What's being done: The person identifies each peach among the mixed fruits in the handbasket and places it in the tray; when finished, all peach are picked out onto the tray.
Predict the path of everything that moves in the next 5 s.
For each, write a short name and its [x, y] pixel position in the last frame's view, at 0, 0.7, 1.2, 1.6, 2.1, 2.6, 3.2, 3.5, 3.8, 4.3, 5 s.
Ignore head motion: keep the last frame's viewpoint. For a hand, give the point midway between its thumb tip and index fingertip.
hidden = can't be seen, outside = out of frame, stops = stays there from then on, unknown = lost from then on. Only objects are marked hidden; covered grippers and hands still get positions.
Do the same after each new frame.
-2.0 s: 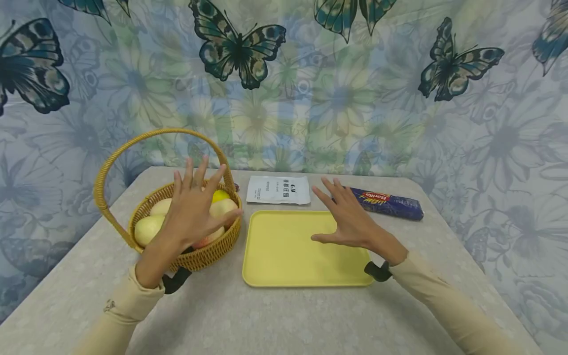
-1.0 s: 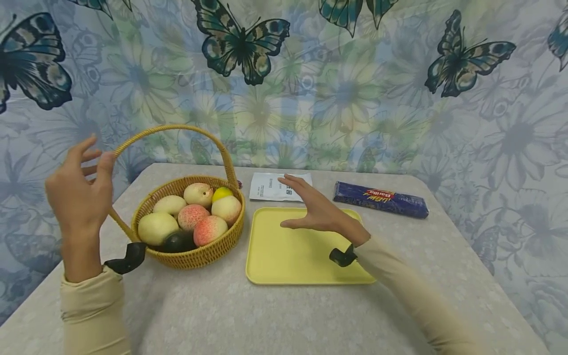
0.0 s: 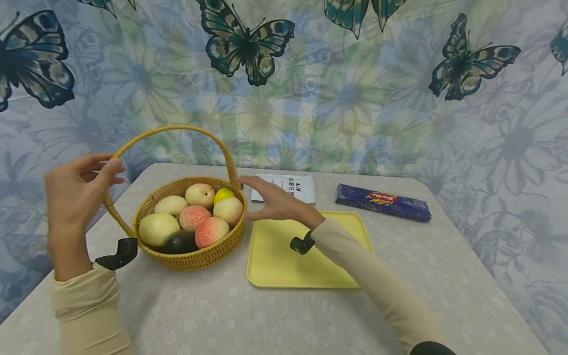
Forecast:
pink and yellow peach: [228, 210] [228, 210] [227, 211] [227, 211] [226, 211] [226, 210] [224, 203] [227, 200] [228, 200] [232, 201] [245, 197]
right hand: [232, 198] [215, 203] [214, 209] [214, 212] [214, 212] [213, 211] [213, 200] [214, 196] [218, 200] [224, 201] [233, 196]

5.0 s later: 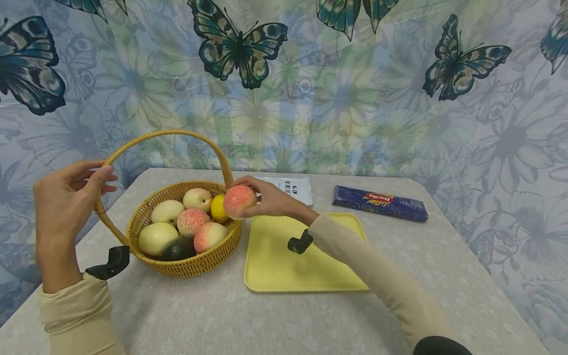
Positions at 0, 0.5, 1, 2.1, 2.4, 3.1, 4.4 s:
pink and yellow peach: [240, 201] [249, 205] [263, 211] [276, 220] stops
right hand: [228, 200] [240, 202] [254, 208] [267, 216] [266, 217] [265, 217] [234, 199]

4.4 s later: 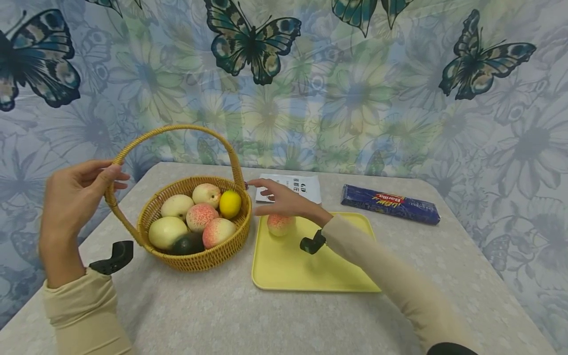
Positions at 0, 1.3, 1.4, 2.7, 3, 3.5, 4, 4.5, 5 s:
pink and yellow peach: [219, 234] [219, 234] [219, 234] [217, 235] [217, 234] [216, 233] [214, 227] [223, 218] [229, 213]
right hand: [243, 196] [195, 222] [195, 224] [202, 233] [203, 234] [203, 230] [204, 223] [211, 216] [218, 210]

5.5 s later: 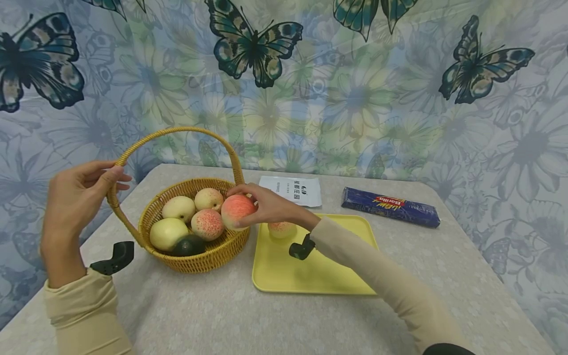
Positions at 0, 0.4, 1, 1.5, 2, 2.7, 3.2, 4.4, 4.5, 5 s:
pink and yellow peach: [238, 212] [241, 212] [259, 207] [276, 209] [295, 207] [315, 212] [319, 221] stops
right hand: [225, 209] [231, 208] [250, 202] [266, 204] [286, 202] [306, 209] [310, 216] [310, 216] [311, 216] [307, 206]

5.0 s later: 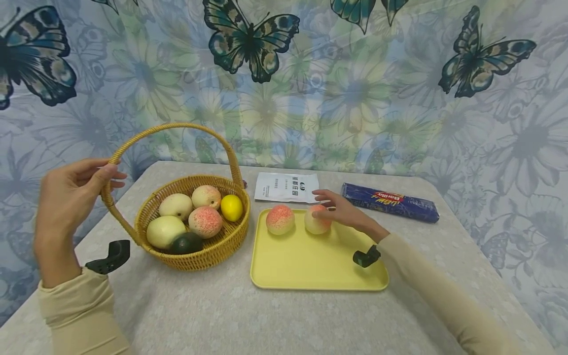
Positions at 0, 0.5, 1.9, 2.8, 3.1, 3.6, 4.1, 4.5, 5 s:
right hand: [305, 203] [277, 193] [200, 193] [192, 214] [188, 219] [192, 220] [194, 219] [194, 217] [195, 214]

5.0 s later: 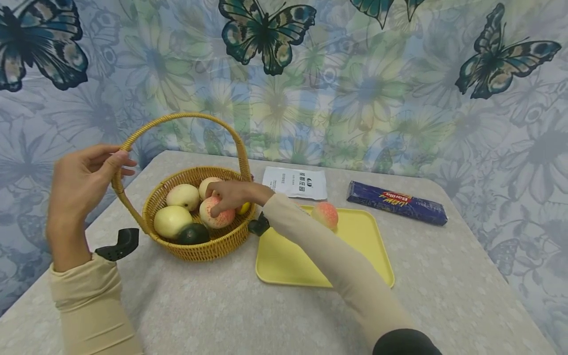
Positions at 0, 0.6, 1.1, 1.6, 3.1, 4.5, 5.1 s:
red speckled peach: [217, 212] [224, 209] [229, 204] [238, 201] [276, 202] [334, 202] [358, 207]
right hand: [203, 206] [213, 202] [217, 197] [225, 198] [268, 197] [326, 197] [352, 200]

